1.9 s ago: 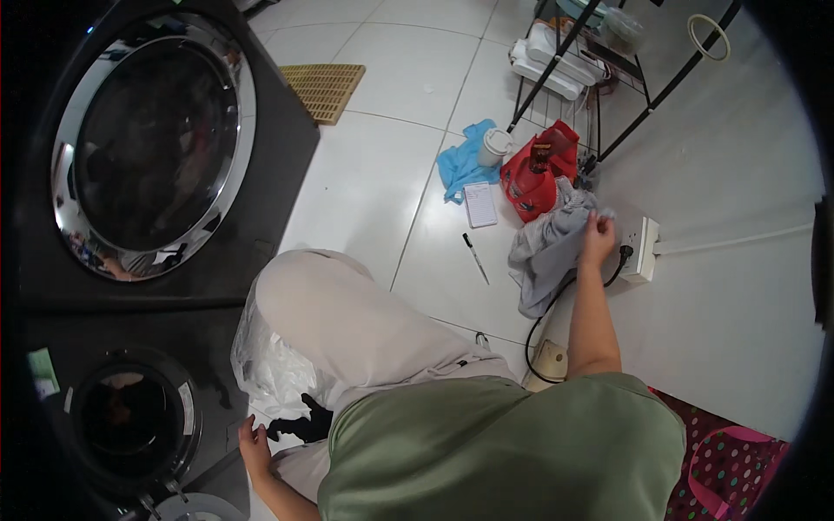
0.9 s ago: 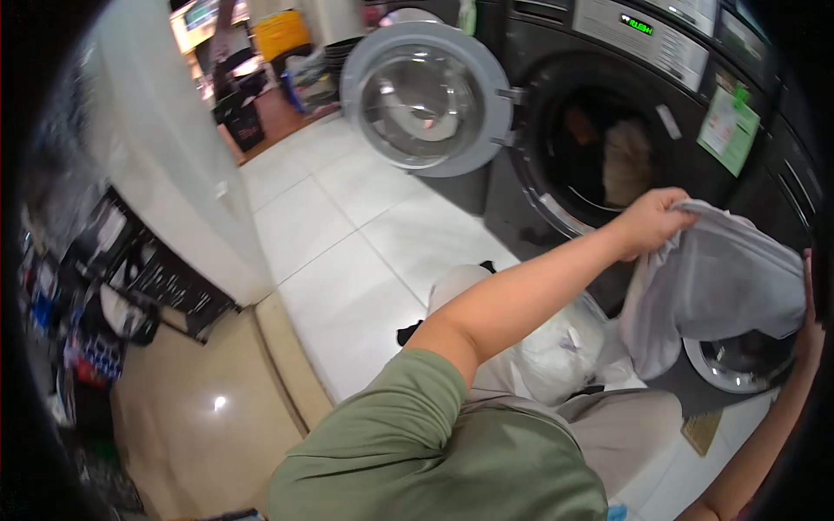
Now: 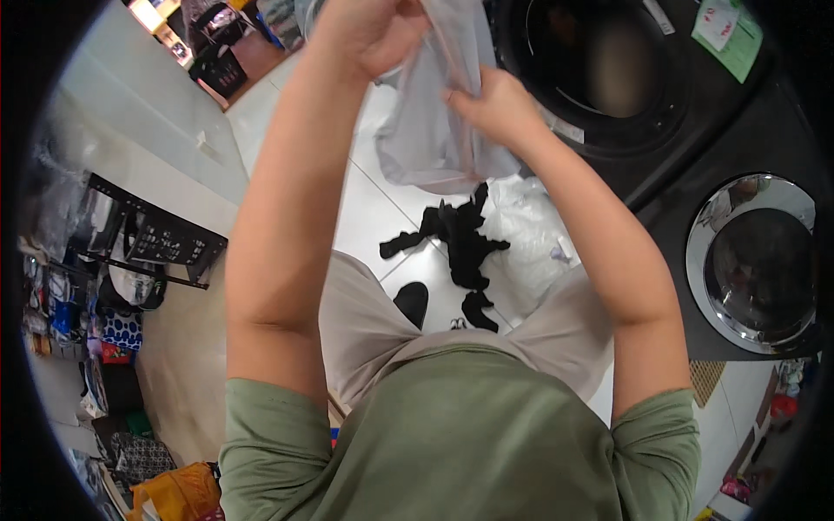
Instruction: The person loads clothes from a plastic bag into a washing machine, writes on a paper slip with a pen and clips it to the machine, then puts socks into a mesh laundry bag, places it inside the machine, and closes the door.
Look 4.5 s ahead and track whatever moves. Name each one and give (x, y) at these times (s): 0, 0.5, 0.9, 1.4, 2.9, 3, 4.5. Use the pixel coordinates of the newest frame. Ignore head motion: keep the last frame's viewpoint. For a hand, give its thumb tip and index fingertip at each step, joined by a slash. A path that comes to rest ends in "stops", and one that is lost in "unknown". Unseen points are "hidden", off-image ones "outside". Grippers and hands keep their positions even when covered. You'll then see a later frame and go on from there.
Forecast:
gray mesh laundry bag: (437, 111) (328, 200) (296, 210) (303, 185) (345, 211) (345, 210) (328, 175)
dark gray sock: (448, 219) (448, 219) (454, 225) (476, 242) (452, 261) stops
left hand: outside (256, 169)/(254, 178) (266, 167)/(271, 166) (279, 157)/(287, 146) (370, 181)/(376, 161) (375, 179)/(379, 159) (279, 166)/(282, 139)
right hand: (452, 100)/(468, 86) (456, 190)/(464, 186) (452, 248)/(461, 248) (487, 270)/(497, 275) (408, 145)/(400, 143) (410, 139)/(402, 137) (342, 244)/(332, 237)

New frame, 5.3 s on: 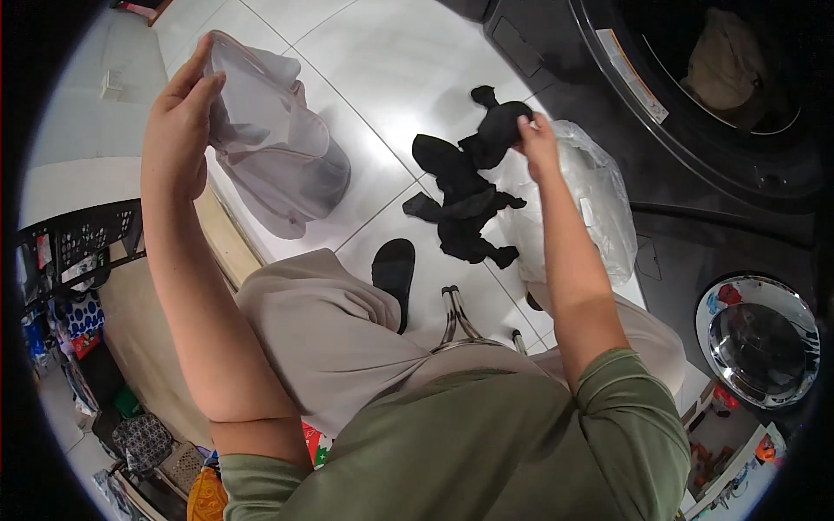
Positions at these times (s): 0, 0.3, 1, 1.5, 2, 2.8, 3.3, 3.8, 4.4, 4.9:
gray mesh laundry bag: (276, 137) (283, 143) (285, 141) (282, 143) (285, 141) (283, 133) (292, 129) (290, 128) (295, 144) (307, 197)
black sock: (502, 129) (524, 127) (520, 145) stops
black sock: hidden hidden hidden (492, 238) (515, 198) (502, 148) (467, 122) (467, 122) hidden hidden
black sock: (439, 156) (439, 156) (439, 156) (439, 156) (439, 156) (439, 156) (453, 157) (479, 174) (487, 127) (411, 84)
left hand: (219, 72)/(215, 43) (225, 62)/(223, 35) (225, 57)/(221, 32) (224, 50)/(220, 26) (220, 50)/(215, 28) (226, 49)/(217, 32) (233, 54)/(227, 30) (229, 48)/(222, 26) (283, 72)/(282, 31) (355, 103)/(352, 100)
right hand: (519, 117)/(515, 114) (528, 124)/(542, 113) (451, 217)/(451, 214) (501, 213)/(497, 209) (543, 162)/(541, 146) (510, 161)/(509, 149) (486, 185)/(487, 170) (523, 198)/(528, 182) (514, 145)/(509, 140) (501, 60)/(500, 63)

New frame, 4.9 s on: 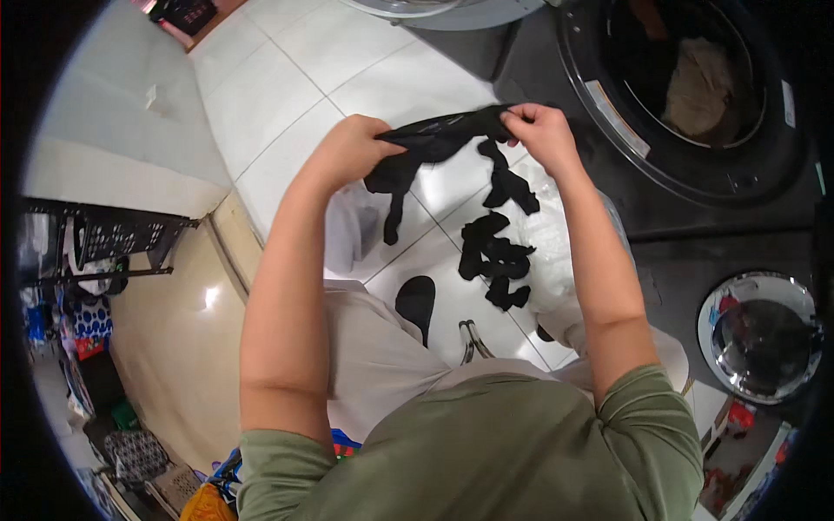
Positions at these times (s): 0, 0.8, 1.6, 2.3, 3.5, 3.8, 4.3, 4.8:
gray mesh laundry bag: (352, 224) (342, 199) (354, 179) (365, 168) (353, 179) (361, 174) (373, 166) (381, 168)
black sock: (437, 137) (547, 169) (563, 206) (563, 206) (563, 206) (563, 206) (559, 199) (525, 174)
black sock: hidden hidden (541, 240) (541, 240) (541, 240) (538, 226) (557, 232) (521, 182)
black sock: (482, 229) (482, 229) (477, 236) (460, 188) (511, 194) stops
left hand: (395, 150)/(391, 148) (304, 152)/(316, 150) (319, 128)/(331, 122) (340, 123)/(348, 113) (277, 114)/(280, 84) (299, 101)/(297, 76) (316, 94)/(308, 67) (345, 120)/(345, 76)
right hand: (504, 117)/(502, 119) (559, 166)/(567, 170) (492, 232)/(490, 220) (479, 209)/(480, 201) (450, 198)/(448, 189) (531, 239)/(540, 233) (564, 222)/(578, 216) (538, 174)/(556, 166)

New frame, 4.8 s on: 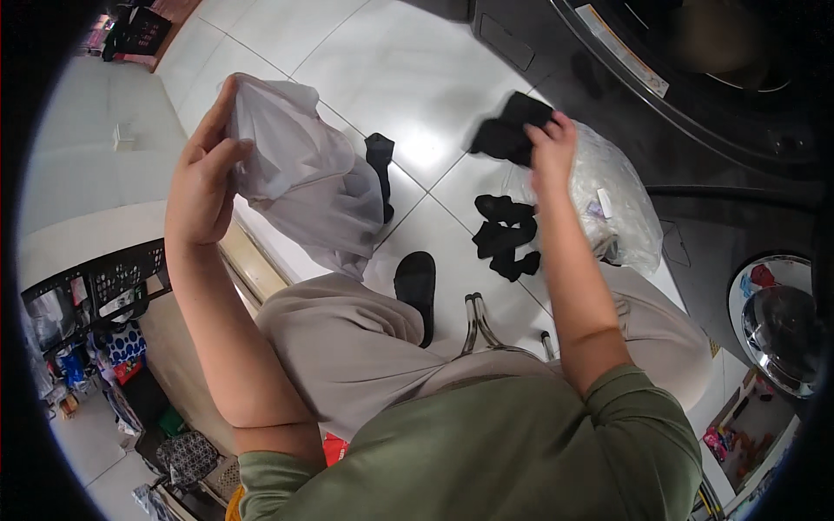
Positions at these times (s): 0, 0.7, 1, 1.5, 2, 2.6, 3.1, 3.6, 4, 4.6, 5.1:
gray mesh laundry bag: (306, 176) (284, 194) (281, 184) (286, 177) (290, 165) (279, 155) (261, 183) (256, 189) (262, 181) (255, 185) (263, 181)
black sock: (507, 148) (507, 148) (507, 148) (507, 148) (506, 146) (283, 221) hidden hidden hidden hidden hidden
black sock: (502, 208) (495, 208) (517, 162) (515, 152) (531, 127) (281, 218) hidden hidden hidden hidden hidden
black sock: (502, 237) (502, 237) (502, 237) (493, 205) (478, 165) (478, 165) (478, 165) (478, 165) (478, 165) (481, 153) (467, 212)
black sock: (513, 266) (513, 266) (513, 266) (513, 266) (513, 266) (513, 266) (506, 254) (489, 219) (443, 233) (443, 233) (438, 224)
left hand: (243, 143)/(242, 86) (177, 143)/(176, 121) (183, 123)/(182, 106) (195, 110)/(189, 96) (191, 115)/(191, 93) (196, 128)/(197, 102) (122, 168)/(123, 152) (140, 157)/(134, 145) (150, 149)/(141, 139) (154, 151)/(146, 140) (190, 168)/(187, 123)
right hand: (528, 126)/(551, 113) (516, 210)/(516, 201) (533, 188)/(530, 172) (501, 221)/(498, 208) (526, 161)/(529, 148) (317, 247)/(303, 244) (510, 270)/(527, 262) (486, 208)/(483, 183) (490, 215)/(489, 195) (498, 166)/(495, 146) (457, 240)/(464, 229)

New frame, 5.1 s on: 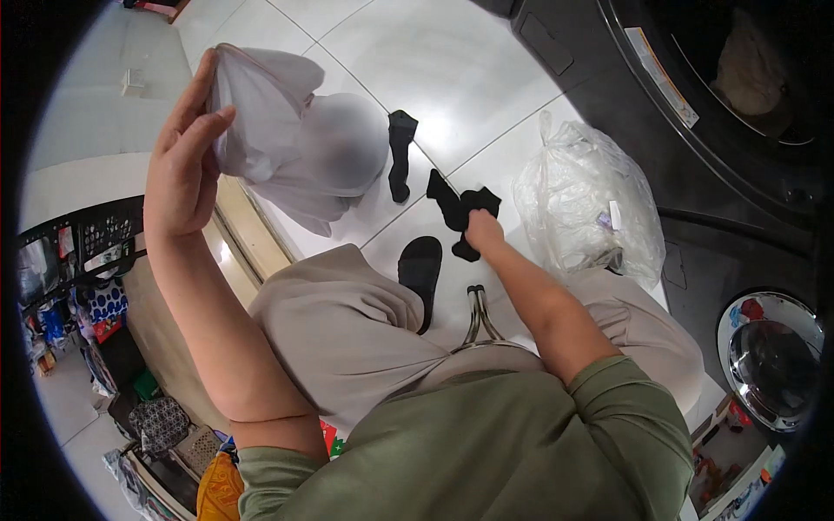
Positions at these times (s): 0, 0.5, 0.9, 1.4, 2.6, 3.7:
gray mesh laundry bag: (297, 137) (305, 100) (278, 141) (291, 132) (514, 209) (506, 255)
dark gray sock: (400, 154) (400, 154) (407, 130) (441, 154) hidden hidden
black sock: (480, 204) (263, 102) hidden hidden hidden hidden
black sock: (451, 212) (262, 115) hidden hidden hidden hidden
left hand: (220, 107)/(221, 61) (225, 107)/(220, 40) (156, 137)/(152, 90) (224, 138)/(216, 59) (295, 88)/(333, 8) (527, 217)/(519, 197)
right hand: (464, 231)/(473, 221) (283, 149)/(271, 132) (385, 166)/(383, 154) (462, 168)/(470, 168) (645, 181)/(651, 173) (539, 226)/(534, 219)

